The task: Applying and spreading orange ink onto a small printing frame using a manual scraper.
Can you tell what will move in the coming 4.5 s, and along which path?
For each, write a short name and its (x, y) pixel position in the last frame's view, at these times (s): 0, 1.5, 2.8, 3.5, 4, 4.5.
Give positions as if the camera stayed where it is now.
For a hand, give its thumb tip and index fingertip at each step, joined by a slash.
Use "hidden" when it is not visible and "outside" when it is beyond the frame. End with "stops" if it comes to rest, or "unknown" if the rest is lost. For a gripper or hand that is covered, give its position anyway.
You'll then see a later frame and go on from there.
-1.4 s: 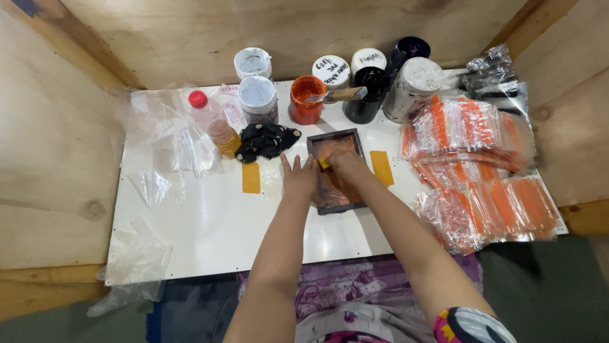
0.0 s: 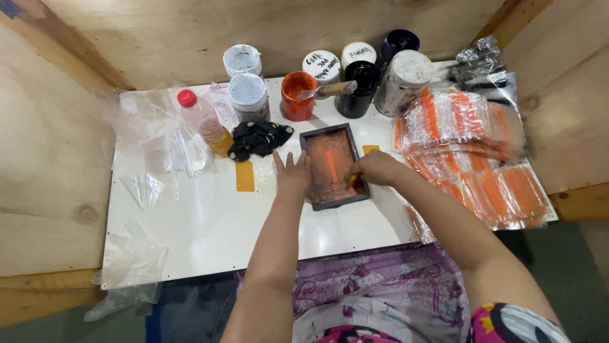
yellow scraper: (352, 178) (325, 157) (338, 162) (344, 189) (327, 143) (326, 164)
right hand: (360, 177)/(350, 181) (331, 158)/(331, 157) (347, 164)/(346, 164) (350, 192)/(350, 193) (334, 143)/(327, 142) (335, 171)/(330, 168)

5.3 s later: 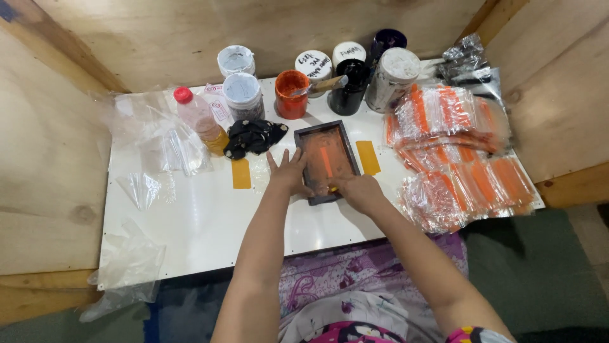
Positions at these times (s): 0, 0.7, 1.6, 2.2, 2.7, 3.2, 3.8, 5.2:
small screen printing frame: (327, 162) (329, 163) (330, 161) (331, 162) (331, 162) (330, 161) (331, 161) (354, 152)
yellow scraper: (333, 188) (354, 193) stops
left hand: (314, 196)/(305, 154) (305, 191)/(297, 176) (306, 192)/(304, 180) (306, 192)/(303, 180) (307, 192)/(304, 180) (307, 192)/(303, 180) (306, 192)/(303, 180) (287, 192)/(267, 178)
right hand: (341, 190)/(333, 185) (366, 178)/(369, 172) (360, 178)/(362, 178) (362, 178)/(364, 183) (362, 178)/(364, 182) (362, 178)/(364, 182) (363, 177)/(363, 182) (385, 176)/(385, 173)

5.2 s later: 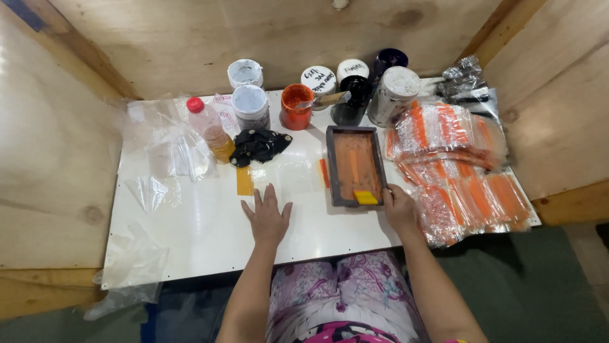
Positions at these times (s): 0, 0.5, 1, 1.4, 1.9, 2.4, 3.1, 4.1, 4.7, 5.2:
small screen printing frame: (356, 166) (298, 177) (299, 177) (304, 171) (291, 174) stops
black patterned cloth: (259, 147) (259, 147) (251, 145) (260, 143) (168, 203) stops
left hand: (290, 202)/(271, 188) (288, 217)/(275, 199) (257, 175)/(247, 158) (247, 150)/(243, 143) (228, 202)/(193, 200) (272, 205)/(266, 196) (274, 206)/(269, 195) (273, 203)/(263, 192) (284, 181)/(270, 170) (277, 180)/(270, 169)
right hand: (386, 190)/(385, 188) (325, 197)/(325, 196) (327, 197)/(327, 195) (332, 195)/(331, 193) (317, 192)/(319, 192) (315, 192)/(316, 195) (319, 194)/(320, 195) (322, 193)/(326, 187) (308, 176)/(308, 169) (307, 174)/(308, 174)

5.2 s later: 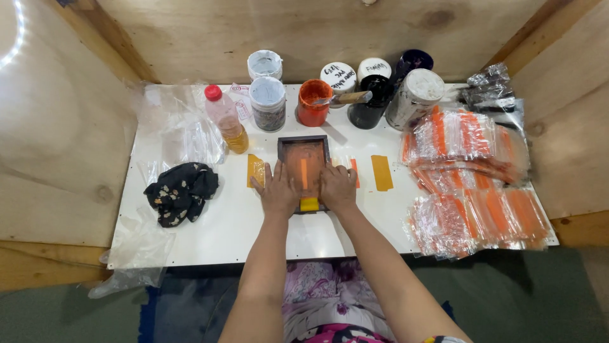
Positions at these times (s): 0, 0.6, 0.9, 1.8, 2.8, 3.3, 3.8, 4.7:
wooden-handled ink spatula: (343, 98) (343, 98) (343, 98) (330, 99) (355, 117) (341, 127) (347, 132) (351, 139)
right hand: (323, 174)/(322, 175) (325, 170)/(325, 176) (324, 176)/(323, 169) (337, 97)/(342, 89) (385, 135)/(392, 133) (353, 160)/(366, 152) (359, 164)/(369, 152) (366, 175)/(376, 162)

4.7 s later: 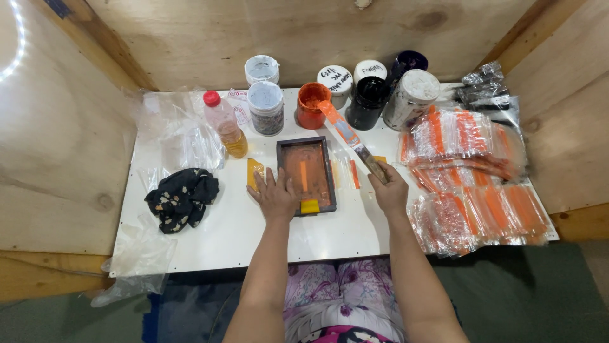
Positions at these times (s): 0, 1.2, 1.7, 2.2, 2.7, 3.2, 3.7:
wooden-handled ink spatula: (352, 140) (356, 127) (352, 131) (357, 129) (345, 128) (346, 134) (355, 146)
left hand: (291, 179)/(282, 172) (291, 179)/(282, 172) (291, 179)/(282, 171) (286, 175)/(280, 169) (279, 193)/(285, 165) (278, 204)/(282, 169) (287, 207)/(284, 173)
right hand: (367, 176)/(377, 163) (374, 161)/(382, 149) (371, 164)/(380, 151) (376, 160)/(383, 151) (369, 151)/(355, 163) (361, 169)/(367, 155) (372, 181)/(379, 166)

